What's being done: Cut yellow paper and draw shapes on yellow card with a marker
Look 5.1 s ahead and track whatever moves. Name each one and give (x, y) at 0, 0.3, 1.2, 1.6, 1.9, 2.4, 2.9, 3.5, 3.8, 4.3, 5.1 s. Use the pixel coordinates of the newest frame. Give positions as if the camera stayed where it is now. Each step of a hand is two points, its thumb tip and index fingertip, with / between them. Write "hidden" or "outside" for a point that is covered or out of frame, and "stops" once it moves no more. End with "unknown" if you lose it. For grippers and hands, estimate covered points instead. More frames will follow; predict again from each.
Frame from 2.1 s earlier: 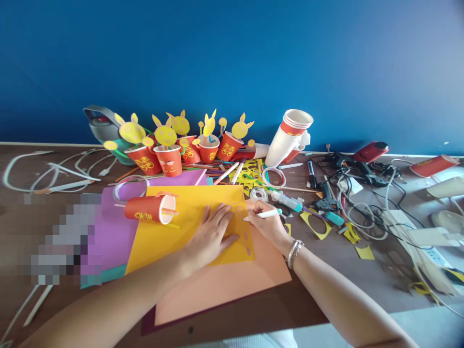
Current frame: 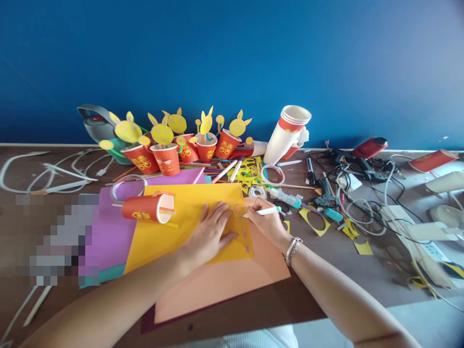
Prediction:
right hand: (250, 209)/(256, 215) (250, 210)/(257, 215) (249, 210)/(256, 215) (248, 210)/(255, 216) (248, 209)/(256, 215) (247, 209)/(255, 215) (249, 206)/(256, 213) (247, 199)/(250, 205) (246, 203)/(252, 208) (247, 202)/(250, 207) (247, 203)/(253, 210)

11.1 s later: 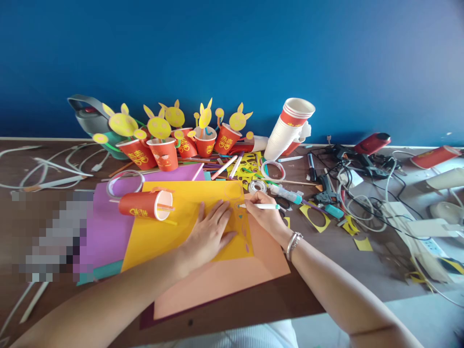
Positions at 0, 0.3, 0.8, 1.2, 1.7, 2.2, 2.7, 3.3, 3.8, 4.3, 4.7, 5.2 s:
left hand: (233, 231)/(232, 212) (233, 231)/(232, 212) (233, 230)/(233, 212) (233, 230)/(233, 212) (233, 230)/(233, 212) (233, 230)/(233, 212) (233, 230)/(233, 212) (233, 230)/(233, 212) (233, 231)/(232, 212) (232, 228)/(230, 209) (229, 221)/(227, 204) (231, 227)/(227, 206)

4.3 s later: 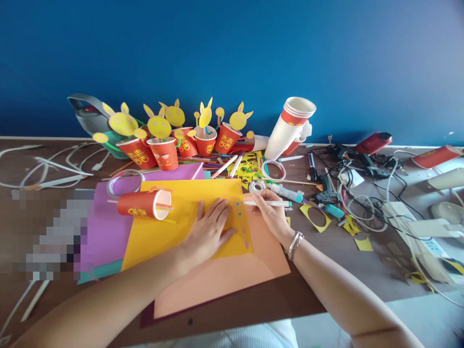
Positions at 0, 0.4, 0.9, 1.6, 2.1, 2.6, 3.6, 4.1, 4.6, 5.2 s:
white marker with teal end: (268, 203) (268, 207) (266, 205) (267, 202) (267, 200) (263, 204) (260, 208) stops
yellow card sheet: (189, 220) (186, 215) (186, 217) (189, 242) (193, 240) (196, 254) stops
red paper cup with straw through it: (144, 204) (138, 205) (138, 205) (139, 228) (145, 221) (140, 239) stops
left hand: (232, 228)/(230, 209) (229, 221)/(227, 204) (231, 226)/(227, 206) (237, 253)/(234, 228) (238, 250)/(236, 226) (237, 246)/(233, 221) (240, 250)/(229, 207) stops
right hand: (252, 195)/(257, 204) (249, 203)/(256, 210) (249, 198)/(256, 209) (251, 194)/(255, 205) (253, 190)/(257, 202) (246, 198)/(250, 201) (243, 203)/(251, 209) (242, 204)/(248, 209) stops

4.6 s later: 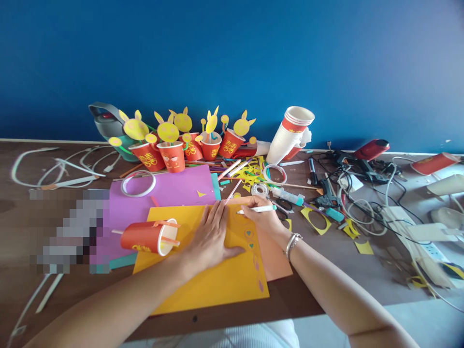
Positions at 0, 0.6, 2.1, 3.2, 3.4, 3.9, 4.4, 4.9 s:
white marker with teal end: (259, 210) (259, 209) (261, 210) (260, 209) (259, 209) (258, 209) (270, 210) (267, 208)
right hand: (243, 206)/(249, 211) (243, 207)/(250, 211) (248, 206)/(255, 210) (244, 207)/(251, 211) (244, 206)/(250, 211) (243, 205)/(251, 211) (254, 203)/(261, 209) (251, 203)/(258, 209)

